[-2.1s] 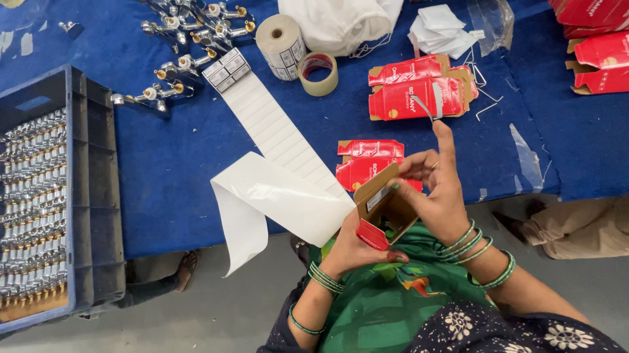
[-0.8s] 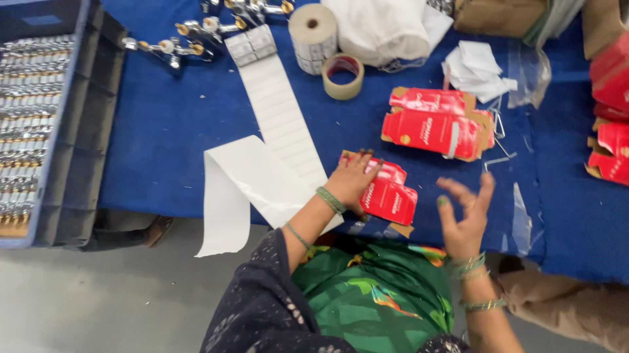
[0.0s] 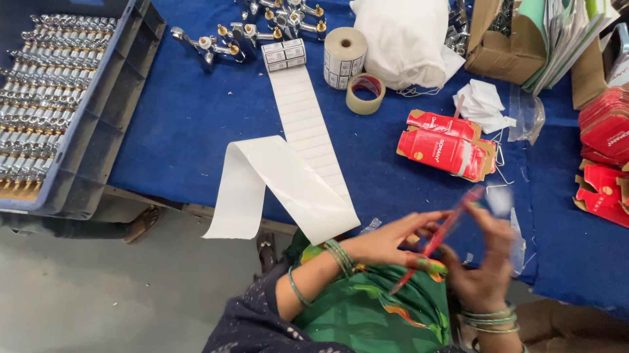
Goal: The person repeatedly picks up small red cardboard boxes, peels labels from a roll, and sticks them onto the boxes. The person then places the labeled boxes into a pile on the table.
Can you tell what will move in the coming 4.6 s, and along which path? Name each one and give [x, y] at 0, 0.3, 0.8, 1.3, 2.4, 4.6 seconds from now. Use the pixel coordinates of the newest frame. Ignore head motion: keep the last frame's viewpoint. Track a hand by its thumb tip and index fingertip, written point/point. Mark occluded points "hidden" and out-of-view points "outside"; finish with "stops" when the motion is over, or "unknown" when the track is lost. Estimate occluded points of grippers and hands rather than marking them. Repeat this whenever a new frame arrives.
red cardboard box: [437, 238] [400, 271] [396, 282] [385, 263] [394, 279] hidden
long white label strip: [313, 159] [313, 159] [313, 159] [313, 159] [313, 159] [304, 182]
small white label: [498, 200] [429, 222] [428, 226] [417, 249] [390, 250] hidden
left hand: [426, 263]/[441, 214] [386, 278]/[418, 267] [377, 297]/[414, 281] [367, 292]/[400, 232] [360, 308]/[398, 242] [282, 200]/[292, 196]
right hand: [444, 246]/[485, 217] [405, 275]/[436, 234] [403, 289]/[437, 244] [432, 265]/[437, 249] [387, 260]/[406, 245] [537, 193]/[542, 189]

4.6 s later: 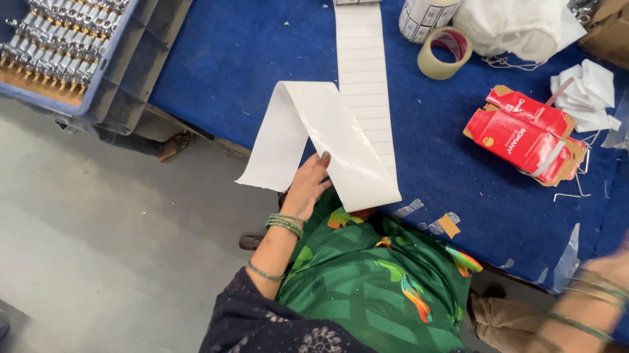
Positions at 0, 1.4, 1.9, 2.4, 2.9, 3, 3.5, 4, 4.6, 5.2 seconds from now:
long white label strip: [349, 142] [375, 158] [374, 157] [372, 151] [370, 144] [373, 143] [372, 143] [373, 144] [329, 138] [356, 95]
stack of flat red boxes: [524, 135] [524, 135] [524, 135] [524, 135] [524, 135] [524, 135] [524, 135] [524, 135] [524, 135] [536, 142]
small white label: hidden [405, 227] [408, 216] [405, 217] [403, 208] [387, 194] [390, 188] [394, 186] [381, 242] [545, 240]
small white label: hidden hidden [373, 222] [372, 221] [371, 211] [376, 214] [387, 217] [386, 214] [378, 254] [501, 236]
left hand: [324, 157]/[333, 154] [376, 211]/[384, 200] [377, 181]/[388, 177] [374, 175]/[386, 176] [369, 163]/[377, 162] [372, 165]/[382, 165] [373, 188]/[384, 189] [379, 187]/[393, 185] [282, 149]/[277, 136] [489, 169]/[554, 112]
right hand: [616, 214]/[624, 210] [421, 227]/[433, 215] [425, 218]/[429, 202] [426, 215]/[427, 211] [412, 237]/[416, 225] [400, 226]/[405, 211] [406, 214]/[402, 205] [405, 212]/[406, 201] [403, 261]/[409, 255] [506, 266]/[549, 256]

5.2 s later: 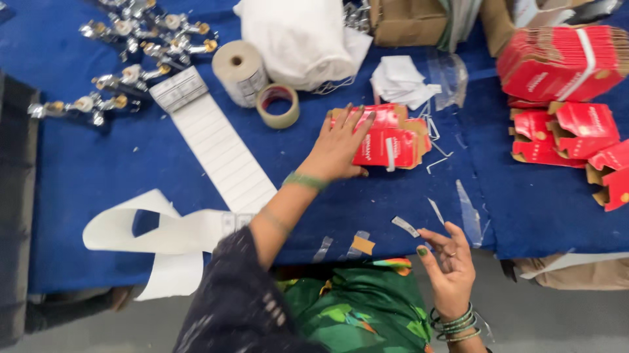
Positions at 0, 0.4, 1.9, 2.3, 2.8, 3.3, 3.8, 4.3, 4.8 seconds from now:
red cardboard box: hidden [363, 170] [341, 232] [316, 312] [325, 336] [325, 334] [321, 323] [320, 339] [323, 324]
stack of flat red boxes: [381, 137] [375, 175] [340, 207] stops
small white label: [436, 211] [442, 216] [445, 170] [317, 218] [331, 220] [374, 185] [387, 220] [364, 224] [407, 258]
small white label: [405, 227] [411, 230] [405, 167] [312, 217] [303, 247] [341, 200] [349, 294] [334, 242] [373, 231]
left hand: [365, 175]/[374, 111] [350, 203]/[364, 138] [317, 239]/[333, 232] [266, 321]/[344, 289] outside/[361, 314] outside/[360, 311] [294, 351]/[350, 303] outside/[345, 293] outside/[338, 273]
right hand: [423, 251]/[447, 223] [429, 253]/[453, 227] [391, 237]/[442, 194] [335, 283]/[350, 230] [346, 318]/[343, 236] [348, 280]/[385, 201] [363, 306]/[403, 235] [354, 288]/[373, 229] [349, 311]/[406, 274]

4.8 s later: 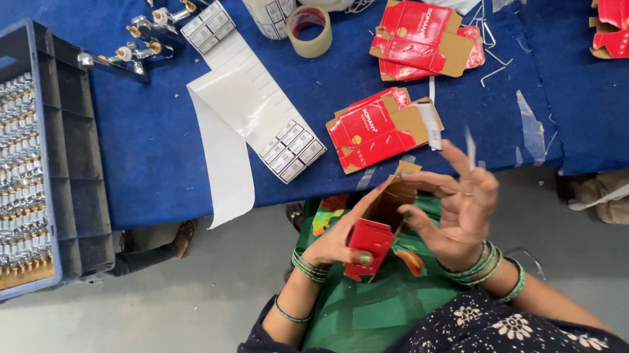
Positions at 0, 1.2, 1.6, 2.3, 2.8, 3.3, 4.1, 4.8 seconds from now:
red cardboard box: [378, 227] [391, 229] [390, 229] [396, 233] [491, 138] outside hidden hidden
red cardboard box: [379, 130] [379, 130] [379, 130] [379, 130] [379, 130] [379, 130] [390, 122] [382, 214]
small white label: [470, 149] [418, 123] [429, 123] [440, 122] outside [589, 71] [511, 87] [421, 90]
small white label: [430, 126] [389, 208] [390, 206] [389, 211] [505, 115] hidden hidden hidden
left hand: [370, 260]/[388, 188] [379, 268]/[394, 190] [382, 270]/[398, 192] [380, 275]/[398, 221] [356, 210]/[359, 170] [360, 185]/[349, 161] [386, 164]/[373, 103] [331, 226]/[415, 203]
right hand: [405, 213]/[470, 162] [394, 217]/[426, 137] [390, 211]/[432, 140] [390, 226]/[444, 143] [548, 134]/outside outside [468, 140]/[514, 103] [419, 181]/[436, 104]

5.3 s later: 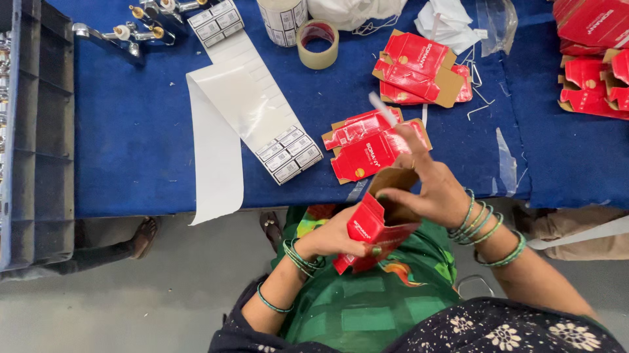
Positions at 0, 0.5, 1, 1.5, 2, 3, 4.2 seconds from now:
red cardboard box: [378, 222] [363, 195] [371, 198] [377, 201] [375, 204] [425, 171] hidden
small white label: [382, 109] [429, 157] [385, 189] [372, 190] [367, 193] [450, 153] hidden
left hand: [370, 253]/[386, 217] [365, 239]/[363, 178] [371, 243]/[373, 182] [375, 246]/[378, 187] [372, 249]/[377, 189] [353, 224]/[349, 178] [279, 150]/[265, 129]
right hand: [388, 195]/[409, 123] [433, 183]/[440, 155] [390, 200]/[398, 181] [377, 193]/[392, 176] [379, 181]/[389, 160] [474, 158]/[471, 152] [321, 130]/[320, 107]

